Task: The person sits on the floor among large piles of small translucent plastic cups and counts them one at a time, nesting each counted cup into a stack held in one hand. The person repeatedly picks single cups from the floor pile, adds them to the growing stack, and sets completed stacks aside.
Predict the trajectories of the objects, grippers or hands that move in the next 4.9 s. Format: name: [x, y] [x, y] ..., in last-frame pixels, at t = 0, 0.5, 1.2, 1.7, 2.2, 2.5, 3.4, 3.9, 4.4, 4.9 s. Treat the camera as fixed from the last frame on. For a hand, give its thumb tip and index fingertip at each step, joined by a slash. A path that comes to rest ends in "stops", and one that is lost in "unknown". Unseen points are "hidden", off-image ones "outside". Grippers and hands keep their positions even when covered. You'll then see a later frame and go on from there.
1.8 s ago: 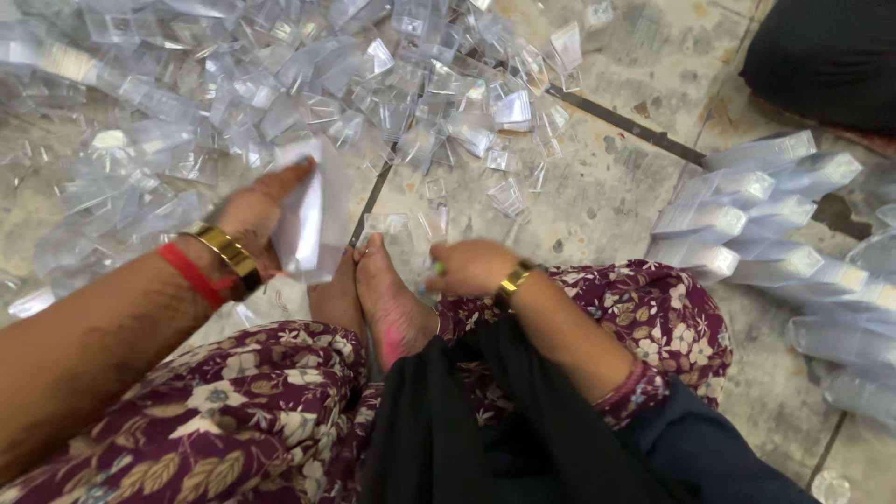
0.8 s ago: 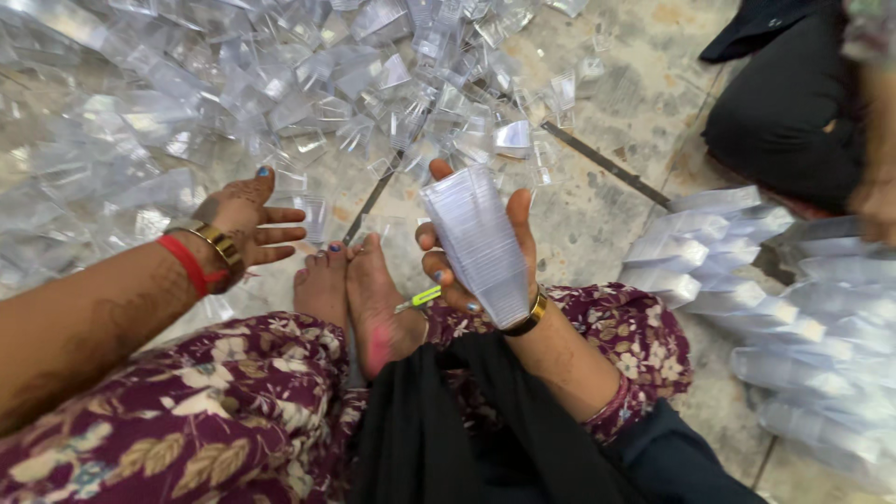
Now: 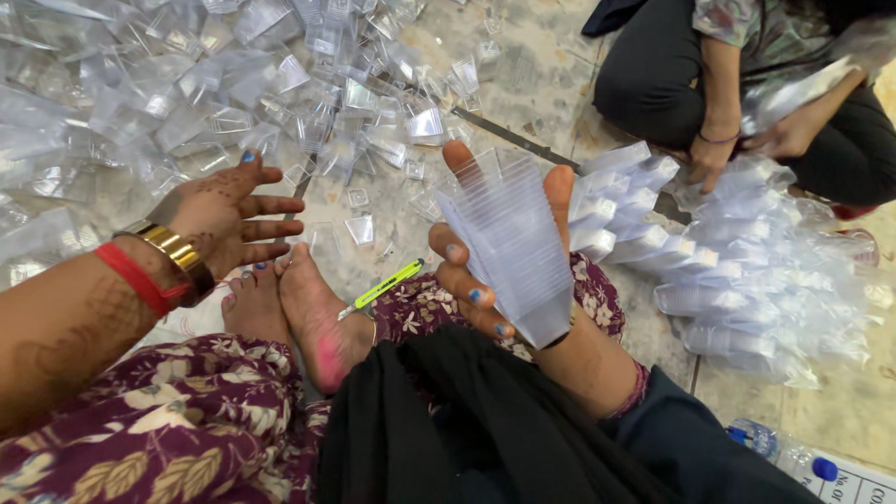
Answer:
tall stack of clear plastic cups: [514, 248] [505, 261] [405, 231] [381, 207] [440, 214] [413, 218] [338, 192] [353, 216] [393, 268] [374, 268]
neon green craft knife: [384, 288] [384, 288] [384, 288] [384, 288] [384, 288] [384, 288] [384, 288] [436, 271] [496, 251] [474, 243]
left hand: [254, 159]/[276, 177] [444, 238]/[422, 50] [407, 234]/[356, 174] [361, 213]/[324, 146] [423, 303]/[400, 156] [404, 281]/[396, 146] [305, 167]/[321, 116] [340, 225]/[345, 120] [357, 329]/[418, 244] [343, 254]/[398, 199]
right hand: [568, 167]/[456, 148] [575, 194]/[436, 162] [496, 205]/[456, 194] [445, 282]/[454, 215] [507, 212]/[517, 208] [460, 223]/[461, 184] [397, 256]/[419, 212] [364, 273]/[348, 247] [498, 254]/[477, 254] [487, 254]/[463, 260]

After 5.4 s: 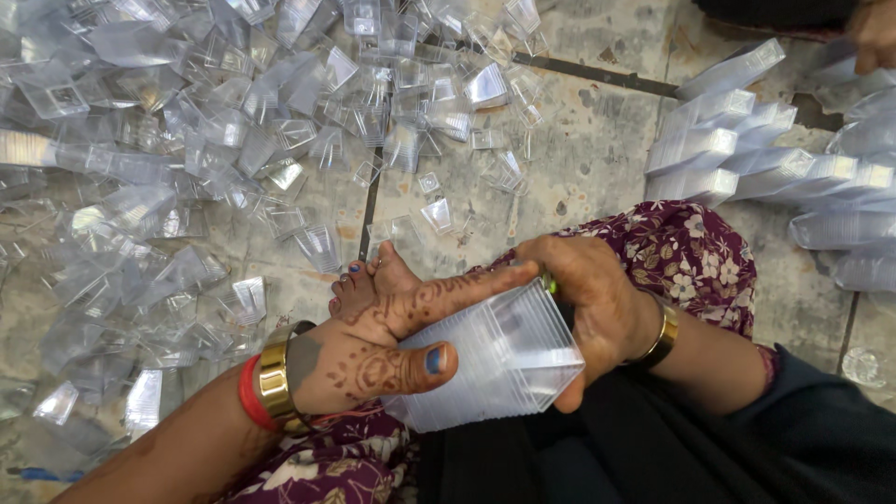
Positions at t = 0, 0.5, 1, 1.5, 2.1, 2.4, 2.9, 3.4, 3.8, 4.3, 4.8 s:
tall stack of clear plastic cups: [487, 353] [484, 357] [485, 361] [486, 361] [500, 303] [509, 309] [506, 297] [480, 249] [409, 248] [430, 298] hidden
neon green craft knife: [552, 286] [560, 316] [563, 314] [570, 322] [575, 269] [587, 259] [577, 273] [561, 269] [450, 253] [451, 264] [452, 277]
left hand: [449, 356]/[525, 277] [444, 365]/[516, 285] [461, 372]/[524, 289] [461, 381]/[522, 290] [495, 376]/[553, 290] [501, 361]/[569, 312] [519, 352]/[579, 289] [480, 300]/[477, 186] [396, 219]/[371, 145] [420, 288]/[391, 244] [278, 234]/[290, 217]
right hand: [562, 412]/[521, 269] [553, 397]/[529, 307] [542, 387]/[538, 287] [539, 356]/[548, 295] [557, 406]/[551, 262] [559, 401]/[561, 255] [542, 357]/[546, 256] [569, 305]/[530, 268] [443, 259]/[440, 248] [446, 304]/[431, 234] [537, 220]/[521, 183]

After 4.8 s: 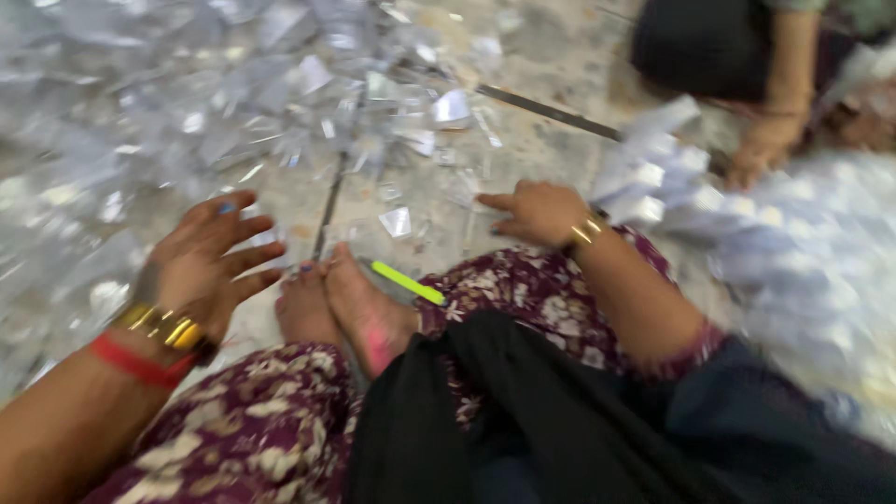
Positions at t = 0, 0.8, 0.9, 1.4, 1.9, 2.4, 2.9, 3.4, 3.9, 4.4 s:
neon green craft knife: [406, 283] [406, 283] [394, 280] [437, 247] [417, 238] [400, 244] [402, 291] [417, 200] stops
small stack of clear plastic cups: hidden hidden hidden hidden hidden hidden hidden hidden [408, 246] [388, 252]
left hand: [231, 213]/[246, 201] [266, 196]/[269, 197] [271, 189]/[269, 188] [228, 143]/[201, 130] [382, 269]/[387, 243] [202, 106]/[157, 72] [349, 171]/[335, 138] [364, 192]/[369, 213] [328, 238]/[296, 232] [334, 250]/[328, 243]
right hand: [491, 233]/[478, 199] [422, 282]/[439, 266] [412, 293]/[419, 277] [449, 250]/[447, 236] [429, 256]/[424, 249] [432, 284]/[422, 284] [438, 290]/[420, 296] [392, 252]/[383, 184] [417, 216]/[396, 230] [406, 265]/[380, 235]

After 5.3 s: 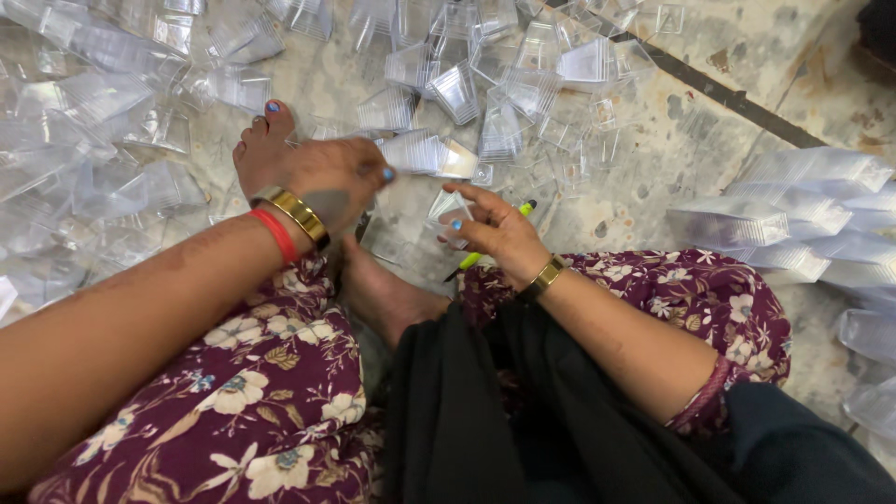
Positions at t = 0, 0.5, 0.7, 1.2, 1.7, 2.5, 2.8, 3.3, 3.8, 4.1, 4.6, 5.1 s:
small stack of clear plastic cups: [449, 214] [439, 243] [447, 213] [461, 204] [491, 177] [512, 169] [544, 155] [528, 150] [534, 150] [490, 181] [525, 171] [553, 174]
left hand: [397, 179]/[390, 177] [419, 233]/[422, 230] [346, 170]/[335, 168] [367, 142]/[347, 125] [403, 220]/[418, 214] [400, 211]/[393, 204] [473, 256]/[505, 241] [460, 269]/[481, 250] [465, 233]/[473, 226] [433, 172]/[439, 134] [441, 143]/[445, 119] [439, 157]/[460, 119]
right hand: [453, 232]/[441, 191] [447, 250]/[431, 206] [464, 224]/[452, 187] [467, 205]/[468, 163] [497, 177]/[496, 144] [539, 152]/[521, 133] [583, 133]/[556, 119] [550, 142]/[546, 108] [546, 144]/[542, 114] [477, 196]/[482, 151] [563, 140]/[520, 146] [558, 146]/[560, 136]

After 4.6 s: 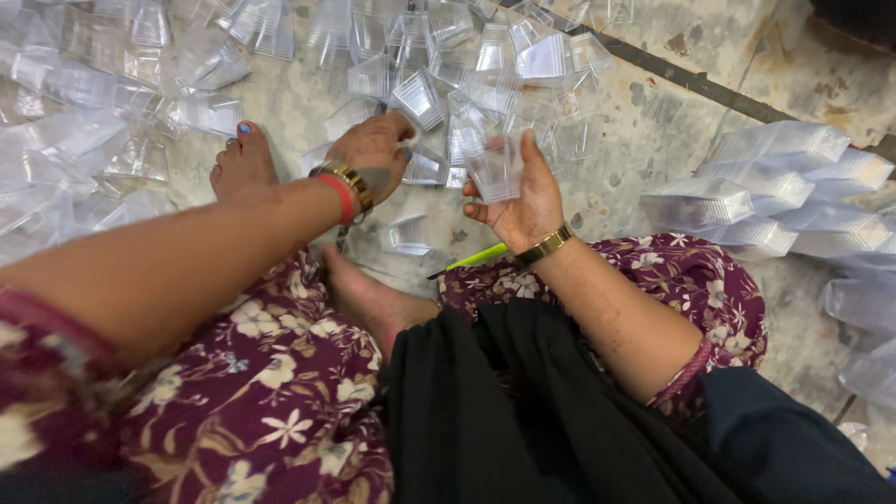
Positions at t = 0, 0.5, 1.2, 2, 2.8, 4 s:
small stack of clear plastic cups: [494, 169] [523, 171] [551, 122] [478, 185] [472, 189] [454, 257]
left hand: [411, 149]/[414, 126] [410, 163]/[429, 124] [459, 225]/[466, 196] [440, 194]/[451, 183] [435, 186]/[446, 166] [417, 222]/[423, 217]
right hand: [527, 136]/[488, 145] [524, 142]/[527, 133] [545, 117]/[560, 87] [477, 185]/[467, 141] [470, 192]/[459, 148] [436, 234]/[423, 194]

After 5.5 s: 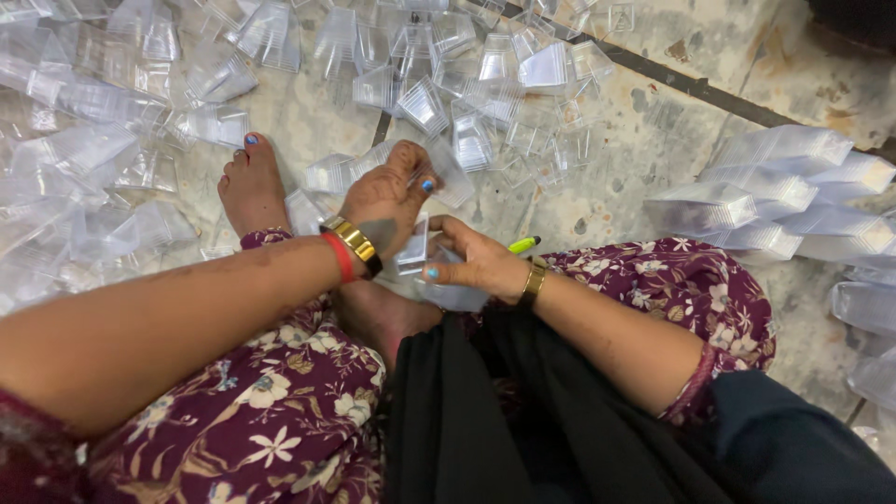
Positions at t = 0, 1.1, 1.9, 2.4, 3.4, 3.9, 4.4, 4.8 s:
small stack of clear plastic cups: [451, 277] [460, 224] [458, 257] [460, 266] [465, 220] [463, 243] [459, 215] [459, 230]
few nested clear plastic cups: [374, 88] [374, 88] [374, 88] [374, 88] [380, 99] [423, 200] [396, 172] [417, 202]
left hand: [427, 182]/[422, 163] [415, 199]/[422, 197] [410, 199]/[415, 193] [443, 189]/[440, 184] [376, 118]/[369, 104] [411, 215]/[423, 205] [388, 198]/[389, 175] [411, 218]/[422, 198]
right hand: [432, 265]/[425, 225] [451, 218]/[442, 171] [447, 226]/[431, 218] [440, 238]/[425, 218] [460, 199]/[451, 181] [446, 224]/[435, 201] [442, 218]/[449, 184] [440, 230]/[436, 174]

